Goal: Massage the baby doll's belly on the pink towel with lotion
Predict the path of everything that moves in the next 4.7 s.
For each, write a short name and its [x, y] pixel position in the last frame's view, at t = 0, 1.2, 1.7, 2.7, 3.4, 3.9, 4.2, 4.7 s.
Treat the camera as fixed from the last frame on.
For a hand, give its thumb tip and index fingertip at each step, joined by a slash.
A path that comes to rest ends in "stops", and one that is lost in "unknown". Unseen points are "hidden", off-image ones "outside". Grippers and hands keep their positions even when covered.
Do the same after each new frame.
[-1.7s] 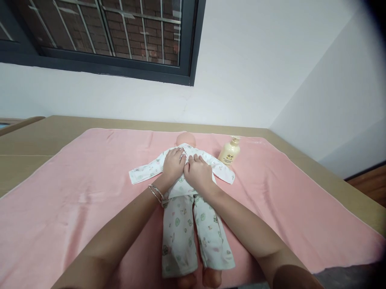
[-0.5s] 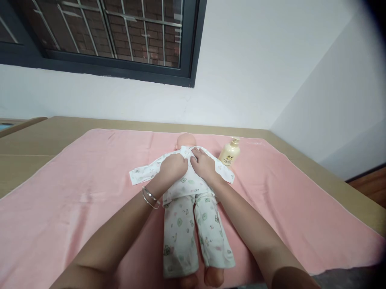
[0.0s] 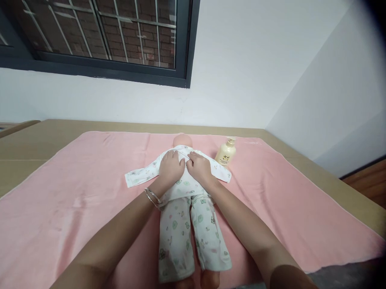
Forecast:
left hand: [183, 159]/[179, 153] [181, 159]/[180, 154] [182, 159]/[179, 154] [182, 160]/[181, 158] [182, 160]/[180, 152] [182, 161]/[181, 158] [179, 158]/[178, 151] [181, 162]/[181, 160]

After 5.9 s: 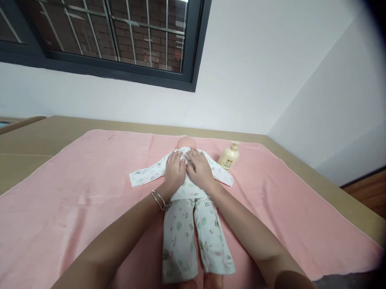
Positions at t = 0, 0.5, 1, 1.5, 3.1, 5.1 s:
left hand: [183, 159]/[183, 153] [182, 160]/[184, 153] [215, 151]/[209, 144] [217, 136]/[224, 139] [186, 141]/[194, 133] unknown
right hand: [189, 164]/[185, 154] [190, 165]/[183, 157] [247, 150]/[241, 135] [236, 149]/[229, 138] [186, 182]/[175, 151] [208, 194]/[202, 152]

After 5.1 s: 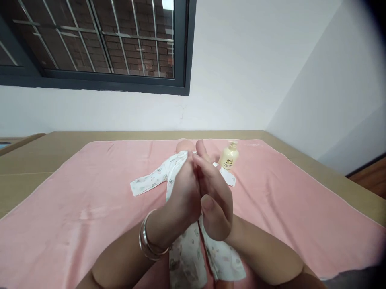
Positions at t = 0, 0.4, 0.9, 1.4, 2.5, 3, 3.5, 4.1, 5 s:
right hand: [205, 201]/[196, 158] [185, 171]/[181, 154] [190, 166]/[190, 156] [191, 165]/[191, 157] [193, 164]/[192, 157] [195, 165]/[192, 155] [194, 168]/[190, 163] [193, 163]/[189, 156] [191, 170]/[186, 164]

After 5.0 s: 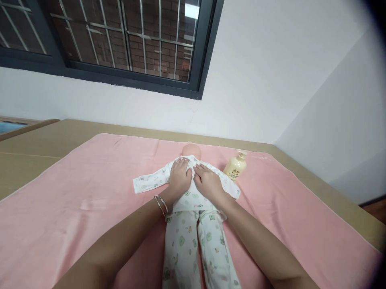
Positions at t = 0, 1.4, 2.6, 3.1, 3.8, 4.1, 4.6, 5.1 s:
left hand: [189, 168]/[190, 161] [190, 168]/[191, 161] [190, 169]/[192, 160] [192, 169]/[193, 166] [193, 167]/[196, 168] [189, 167]/[193, 164] [187, 167]/[187, 159] [187, 167]/[186, 158]
right hand: [197, 174]/[192, 167] [197, 171]/[195, 161] [195, 173]/[193, 163] [198, 171]/[195, 163] [197, 169]/[194, 166] [197, 168]/[199, 159] [196, 172]/[195, 161] [195, 173]/[193, 163]

